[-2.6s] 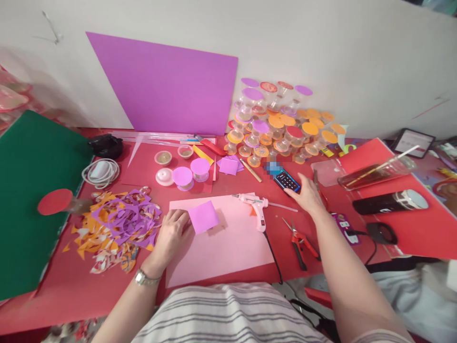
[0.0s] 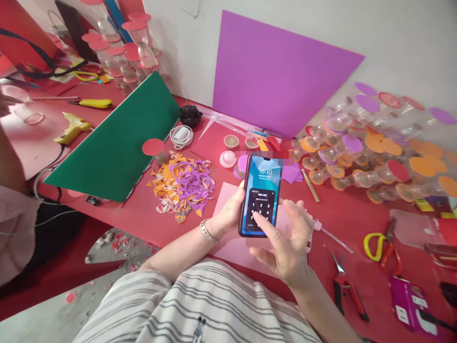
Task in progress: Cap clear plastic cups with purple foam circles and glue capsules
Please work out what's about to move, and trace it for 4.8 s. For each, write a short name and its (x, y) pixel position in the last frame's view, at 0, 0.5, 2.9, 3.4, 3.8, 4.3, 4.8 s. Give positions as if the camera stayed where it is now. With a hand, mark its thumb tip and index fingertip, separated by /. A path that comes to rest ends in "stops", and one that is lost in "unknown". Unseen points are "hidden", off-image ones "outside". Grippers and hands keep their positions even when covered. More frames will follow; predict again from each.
black smartphone: (261, 195) (257, 191) (252, 190) (257, 194) (270, 193) stops
left hand: (246, 181)/(262, 178) (243, 176)/(273, 188) (236, 178)/(268, 183) (248, 193)/(255, 190) (264, 204)/(264, 192) (260, 198)/(264, 188) (259, 199)/(266, 187)
right hand: (249, 245)/(253, 215) (266, 253)/(263, 225) (292, 223)/(283, 208) (291, 213)/(281, 208) (312, 199)/(298, 198) (297, 217)/(293, 198) (288, 219)/(299, 196)

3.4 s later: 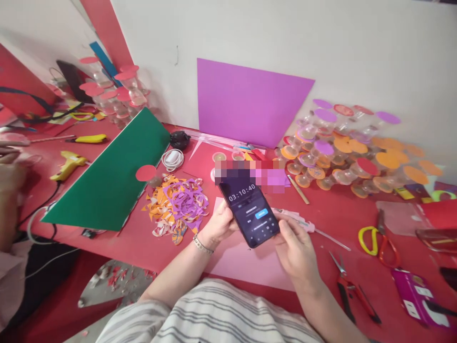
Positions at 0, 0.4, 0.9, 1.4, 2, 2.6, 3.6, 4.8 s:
black smartphone: (248, 206) (259, 203) (257, 202) (257, 202) (253, 200) (257, 202) (249, 199) (250, 199)
left hand: (236, 206)/(245, 202) (252, 214)/(253, 203) (248, 209)/(253, 199) (248, 210)/(254, 197) (249, 212)/(255, 198) (251, 214)/(254, 204) (247, 214)/(243, 205) (249, 215)/(249, 198)
right hand: (280, 220)/(271, 216) (296, 204)/(286, 204) (284, 222)/(279, 205) (277, 226)/(283, 202) (248, 225)/(276, 188) (258, 226)/(291, 190) (269, 210)/(273, 180) (266, 213)/(276, 182)

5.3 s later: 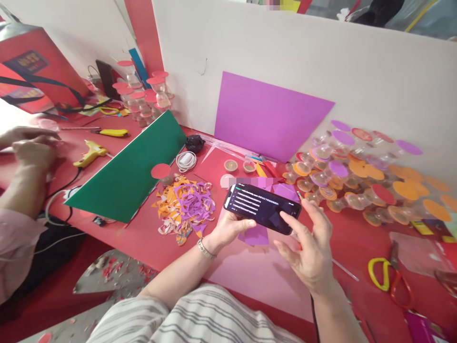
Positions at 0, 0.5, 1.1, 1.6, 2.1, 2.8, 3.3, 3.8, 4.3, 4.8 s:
right hand: (273, 237)/(281, 211) (250, 247)/(254, 219) (293, 258)/(293, 220) (286, 233)/(281, 216) (288, 234)/(282, 217) (284, 234)/(296, 203) (273, 248)/(271, 227) (279, 246)/(277, 224) (276, 245)/(275, 221) (271, 245)/(273, 218)

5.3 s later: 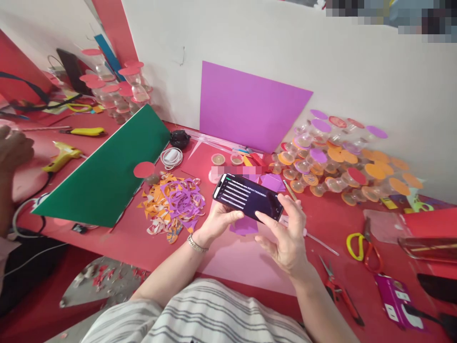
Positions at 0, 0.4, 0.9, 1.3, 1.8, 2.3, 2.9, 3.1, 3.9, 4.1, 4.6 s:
black smartphone: (248, 198) (248, 200) (249, 200) (249, 201) (251, 204) (250, 207) (256, 208) (255, 208) (257, 200) stops
left hand: (246, 214)/(244, 201) (245, 214)/(246, 202) (245, 214)/(247, 203) (245, 214)/(246, 202) (247, 217)/(249, 207) (244, 197)/(245, 206) (254, 192)/(243, 207) (253, 193)/(242, 207) (253, 188)/(247, 202) (253, 187)/(250, 198) (251, 192)/(249, 200)
right hand: (256, 235)/(255, 214) (258, 239)/(255, 217) (258, 235)/(258, 210) (262, 235)/(264, 206) (274, 227)/(282, 195) (303, 271)/(274, 221) (307, 285)/(276, 225) (308, 285)/(276, 225) (317, 280)/(283, 217) (319, 280)/(281, 215) (305, 262)/(288, 210)

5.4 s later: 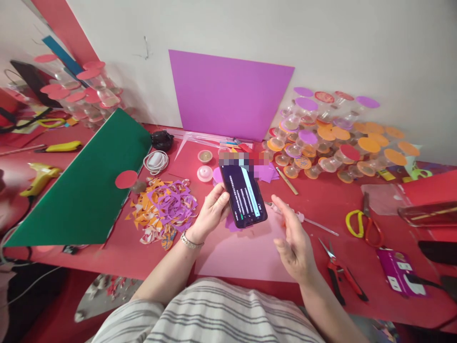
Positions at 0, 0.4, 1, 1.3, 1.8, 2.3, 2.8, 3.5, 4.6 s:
black smartphone: (243, 192) (241, 192) (239, 192) (237, 192) (239, 190) (240, 193) (243, 196) (248, 203) (247, 199)
left hand: (231, 191)/(235, 191) (229, 190)/(233, 190) (225, 191)/(231, 190) (222, 188)/(228, 190) (225, 190)/(231, 191) (226, 192)/(232, 195) (228, 197)/(233, 196) (236, 215)/(242, 220) (241, 213)/(242, 219)
right hand: (274, 239)/(278, 200) (269, 243)/(271, 202) (266, 253)/(271, 202) (266, 250)/(268, 201) (263, 252)/(270, 201) (267, 251)/(271, 205) (276, 242)/(275, 204) (280, 227)/(286, 183) (283, 226)/(280, 179)

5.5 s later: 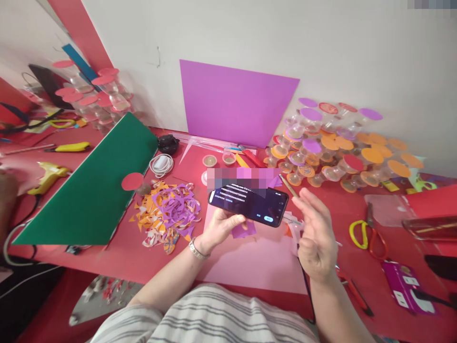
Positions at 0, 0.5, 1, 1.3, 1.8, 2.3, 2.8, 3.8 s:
right hand: (306, 242)/(295, 199) (273, 249)/(265, 208) (269, 242)/(264, 205) (270, 239)/(267, 202) (271, 239)/(266, 202) (278, 250)/(271, 221) (276, 249)/(272, 216) (248, 219)/(275, 185)

